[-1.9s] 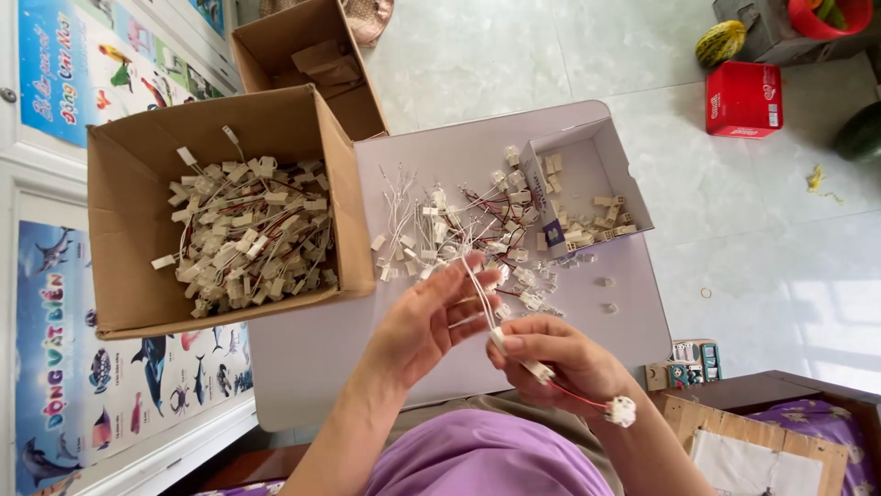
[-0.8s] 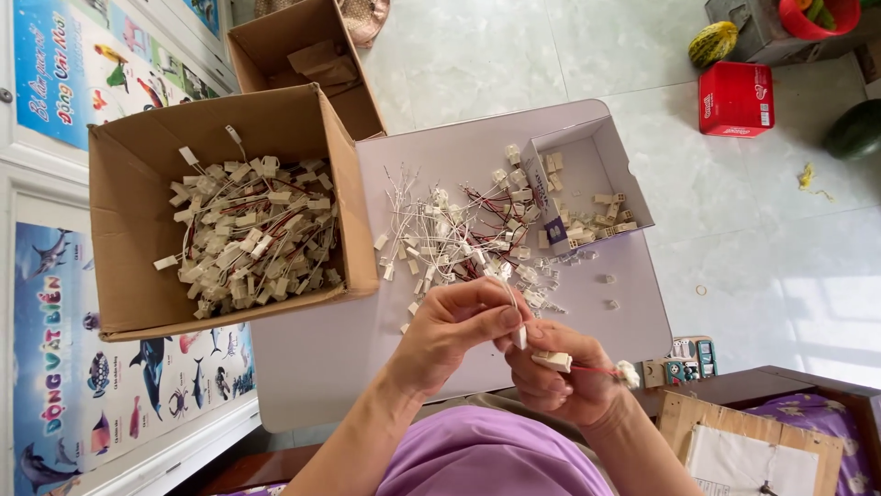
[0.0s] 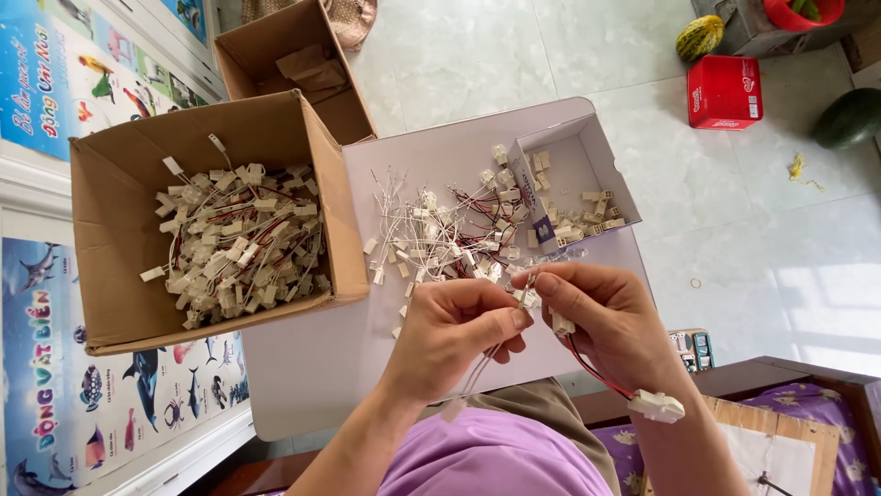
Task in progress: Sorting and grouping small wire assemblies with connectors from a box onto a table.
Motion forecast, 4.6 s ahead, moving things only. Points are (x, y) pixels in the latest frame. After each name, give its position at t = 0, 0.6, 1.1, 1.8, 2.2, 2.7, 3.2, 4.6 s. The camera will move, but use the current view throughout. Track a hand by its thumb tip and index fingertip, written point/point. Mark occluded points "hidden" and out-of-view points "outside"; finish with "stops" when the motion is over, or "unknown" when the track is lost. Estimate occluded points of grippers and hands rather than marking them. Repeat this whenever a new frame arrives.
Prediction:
wire assembly with white connectors: (562, 331) (553, 330) (535, 327) (528, 320) (524, 316) (522, 308) (522, 301) (606, 351)
left hand: (515, 311)/(521, 319) (523, 327)/(534, 339) (516, 334)/(520, 350) (515, 326)/(520, 344) (507, 329)/(511, 349) (511, 318)/(508, 328) (518, 318)/(507, 331) (548, 308)/(551, 308)
right hand: (549, 280)/(522, 279) (536, 284)/(519, 291) (566, 285)/(541, 296) (553, 298)/(533, 298) (532, 306)/(518, 298) (534, 299)/(525, 290) (533, 299)/(528, 289) (624, 322)/(611, 331)

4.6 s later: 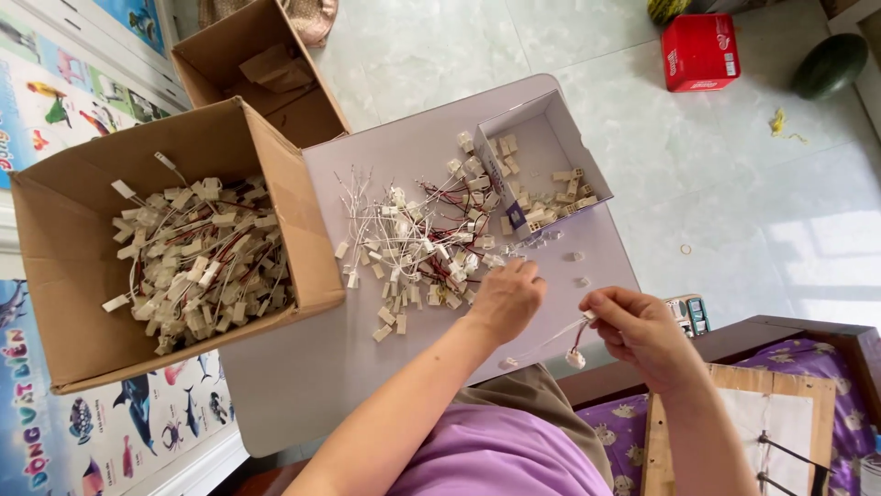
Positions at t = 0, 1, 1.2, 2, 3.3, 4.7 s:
wire assembly with white connectors: (582, 327) (504, 288) (502, 291) hidden hidden hidden
wire assembly with white connectors: hidden hidden hidden (479, 305) (472, 325) (466, 295)
left hand: (524, 291)/(527, 290) (506, 299)/(503, 278) (509, 301)/(501, 283) (429, 280)/(426, 277) (437, 261)/(460, 269) (454, 297)/(473, 300)
right hand: (597, 295)/(586, 306) (524, 272)/(520, 275) (518, 271)/(519, 279) (492, 297)/(492, 298) (464, 311)/(465, 329) (485, 275)/(476, 283)

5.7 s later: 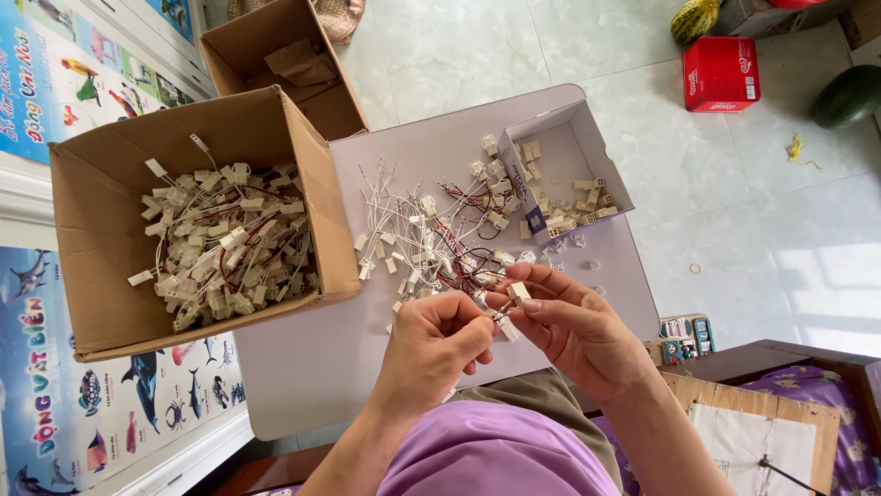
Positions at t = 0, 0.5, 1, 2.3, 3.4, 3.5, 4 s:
wire assembly with white connectors: (507, 306) (518, 305) (509, 302) (607, 344) (571, 312) (571, 312) (560, 305)
left hand: (488, 321)/(489, 336) (494, 319)/(496, 331) (495, 307)/(501, 323) (596, 293)/(596, 291) (573, 321)/(569, 303) (578, 322)/(570, 301) (565, 315)/(558, 293)
right hand: (535, 301)/(512, 273) (540, 297)/(525, 267) (519, 305)/(513, 284) (629, 325)/(619, 324) (581, 290)/(563, 303) (582, 285)/(569, 284) (569, 275)/(574, 284)

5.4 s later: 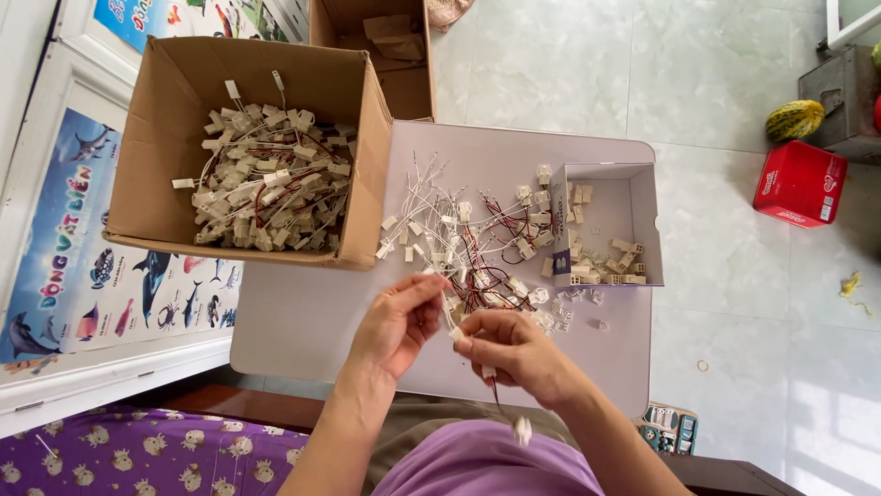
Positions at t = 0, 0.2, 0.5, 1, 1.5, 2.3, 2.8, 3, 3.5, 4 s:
wire assembly with white connectors: (487, 372) (488, 395) (534, 327) (525, 322) (523, 323) (502, 321) (508, 317) (523, 313) (627, 343) (560, 363)
left hand: (442, 285)/(448, 289) (437, 261)/(445, 262) (500, 305)/(503, 304) (498, 313)/(507, 319) (502, 321)/(508, 328) (502, 336)/(501, 352) (511, 325)/(510, 344) (521, 322)/(526, 339) (523, 326)/(520, 328) (513, 331)/(506, 327)
right hand: (462, 340)/(462, 346) (463, 366)/(462, 370) (529, 287)/(509, 272) (526, 290)/(514, 296) (526, 290)/(512, 300) (518, 287)/(511, 280) (515, 292)/(508, 283) (530, 288)/(519, 280) (651, 304)/(631, 319) (554, 331)/(542, 331)

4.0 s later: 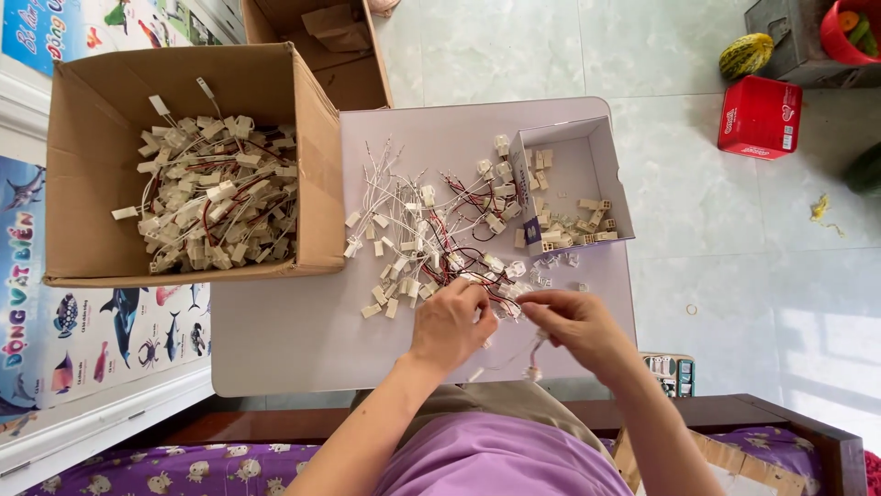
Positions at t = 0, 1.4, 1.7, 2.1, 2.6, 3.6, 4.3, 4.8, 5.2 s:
wire assembly with white connectors: (540, 336) (517, 306) (521, 307) (521, 299) (229, 193) hidden hidden hidden hidden
left hand: (489, 312)/(482, 309) (514, 306)/(510, 283) (518, 322)/(521, 293) (516, 309)/(520, 284) (255, 180)/(233, 151) (492, 286)/(492, 278) (484, 285)/(483, 269) (494, 280)/(501, 284) (502, 302)/(505, 293)
right hand: (529, 306)/(518, 308) (530, 291)/(515, 298) (540, 281)/(532, 285) (539, 283)/(539, 289) (408, 328)/(402, 316) (522, 304)/(521, 285) (512, 288)/(512, 291) (501, 309)/(491, 281) (530, 275)/(516, 279)

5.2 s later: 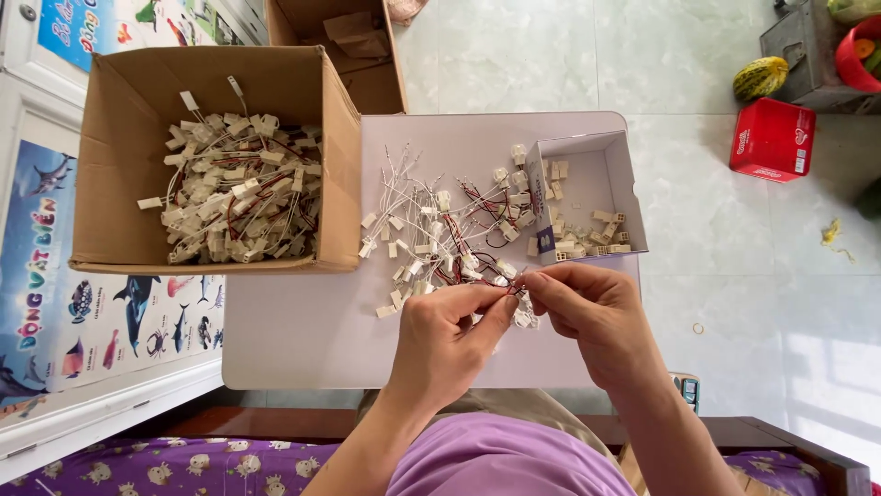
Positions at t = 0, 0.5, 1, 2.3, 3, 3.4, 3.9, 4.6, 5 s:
red-black wire with white connectors: (518, 292) (503, 341) (517, 308) (496, 338) (513, 322) (509, 331) (552, 353) (532, 306) (539, 303)
left hand: (510, 305)/(514, 296) (516, 330)/(524, 344) (511, 319)/(516, 326) (495, 342)/(498, 355) (505, 336)/(507, 354) (501, 334)/(505, 347) (505, 331)/(499, 319) (527, 317)/(522, 304) (536, 313)/(532, 293)
right hand: (539, 280)/(524, 284) (531, 299)/(521, 302) (530, 287)/(524, 298) (547, 310)/(520, 312) (533, 313)/(513, 308) (520, 324)/(502, 324) (573, 326)/(561, 331) (552, 302)/(546, 298) (562, 299)/(555, 295)

